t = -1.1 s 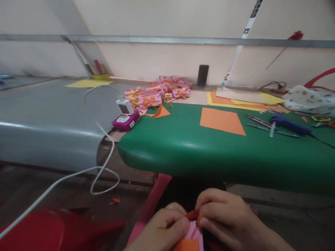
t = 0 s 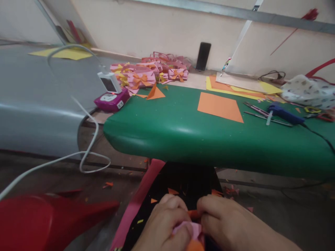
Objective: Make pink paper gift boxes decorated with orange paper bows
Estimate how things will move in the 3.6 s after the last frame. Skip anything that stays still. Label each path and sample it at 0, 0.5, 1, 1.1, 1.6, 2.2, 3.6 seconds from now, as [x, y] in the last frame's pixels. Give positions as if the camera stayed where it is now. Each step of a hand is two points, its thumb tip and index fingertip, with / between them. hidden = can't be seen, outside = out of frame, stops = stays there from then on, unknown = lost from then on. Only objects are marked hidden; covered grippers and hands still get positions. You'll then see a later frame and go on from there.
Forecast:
pink paper gift box with orange band and handle: [191, 236] [192, 236] [191, 235] [191, 234] [192, 233] [187, 228] [185, 230]
left hand: [191, 226]/[192, 238] [187, 223]/[188, 236] [197, 222]/[190, 232] [200, 225]/[191, 231] [199, 222]/[191, 232] outside/[190, 207] [180, 249]/[191, 214]
right hand: [210, 215]/[207, 228] [209, 215]/[206, 226] [211, 218]/[206, 232] [214, 220]/[206, 235] [209, 207]/[204, 218] [210, 204]/[204, 217] [211, 215]/[214, 229]

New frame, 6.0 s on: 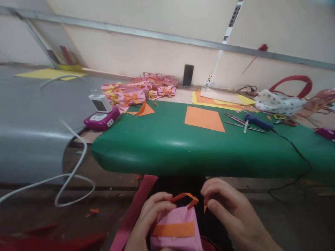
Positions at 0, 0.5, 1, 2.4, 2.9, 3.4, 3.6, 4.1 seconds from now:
pink paper gift box with orange band and handle: hidden [183, 231] [190, 239] [177, 215] [170, 199] [180, 128] [199, 69] [198, 88]
right hand: [207, 204]/[204, 203] [192, 228]/[188, 220] [191, 234]/[191, 230] [191, 238]/[189, 229] [182, 231]/[188, 217] [179, 159]/[190, 156] [194, 94]/[205, 96] [201, 108]/[202, 106]

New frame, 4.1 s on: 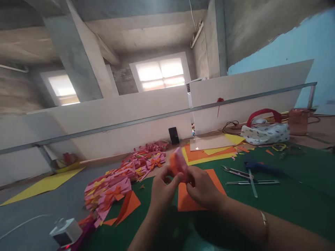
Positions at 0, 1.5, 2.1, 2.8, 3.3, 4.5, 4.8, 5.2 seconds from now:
pink paper gift box with orange band and handle: [178, 164] hidden [145, 182] stops
folded orange paper piece: [128, 206] [128, 206] [128, 206] [156, 175] [180, 180] [181, 189] stops
right hand: [190, 182]/[190, 183] [189, 172]/[190, 169] [188, 179]/[190, 178] [184, 186]/[182, 167] [186, 182]/[185, 182] [186, 179]/[185, 179] [186, 182]/[178, 178] [188, 187]/[182, 189]

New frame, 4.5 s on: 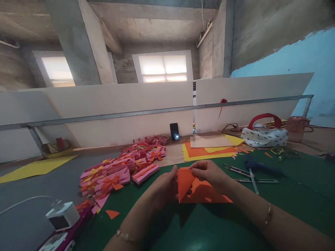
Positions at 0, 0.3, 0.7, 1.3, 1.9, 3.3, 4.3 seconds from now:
folded orange paper piece: [184, 181] [183, 183] [184, 183] [179, 183] [186, 172] [184, 173] [190, 176]
left hand: [179, 164]/[189, 178] [185, 169]/[195, 178] [185, 179]/[188, 172] [185, 180]/[184, 173] [187, 172]/[191, 176] [180, 169]/[181, 174] [188, 174]/[185, 180]
right hand: [191, 172]/[189, 172] [190, 175]/[183, 171] [193, 180]/[187, 181] [187, 186]/[189, 192] [191, 171]/[194, 174] [191, 174]/[188, 169] [196, 165]/[194, 160]

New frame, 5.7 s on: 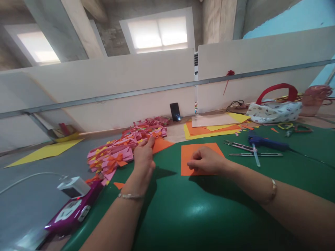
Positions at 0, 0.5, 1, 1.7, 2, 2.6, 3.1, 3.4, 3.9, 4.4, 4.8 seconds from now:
folded orange paper piece: [161, 145] [178, 154] [182, 150] [185, 149] [185, 152] [182, 152] [186, 152] [188, 156] [189, 162] [189, 159] [189, 157]
left hand: [158, 137]/[156, 139] [179, 143]/[177, 151] [174, 138]/[182, 146] [184, 159]/[187, 149] [182, 158]/[182, 150] [180, 152]/[183, 151] [182, 151]/[181, 150] [185, 158]/[185, 157] [189, 161]/[187, 163] [188, 159]/[187, 163] [188, 155]/[184, 160]
right hand: [188, 164]/[193, 170] [187, 162]/[186, 159] [195, 156]/[193, 157] [192, 154]/[188, 150] [194, 152]/[187, 150] [192, 149]/[189, 151] [193, 148]/[190, 150] [194, 149]/[193, 153] [192, 153]/[191, 156] [188, 162]/[186, 153] [193, 142]/[196, 149]

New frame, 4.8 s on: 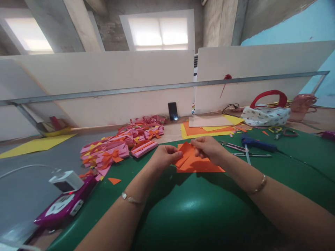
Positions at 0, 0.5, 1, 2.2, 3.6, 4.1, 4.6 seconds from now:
folded orange paper piece: [185, 154] [185, 145] [182, 142] [182, 146] [179, 149] [180, 149] [178, 156]
left hand: [185, 153]/[181, 157] [186, 147]/[184, 151] [183, 144]/[181, 149] [183, 149]/[182, 145] [181, 148]/[176, 145] [185, 149]/[182, 148] [182, 151]/[182, 150]
right hand: [190, 141]/[192, 147] [180, 149]/[189, 156] [179, 153]/[185, 159] [188, 151]/[188, 146] [184, 149]/[183, 149] [188, 152]/[185, 154] [187, 155]/[187, 161]

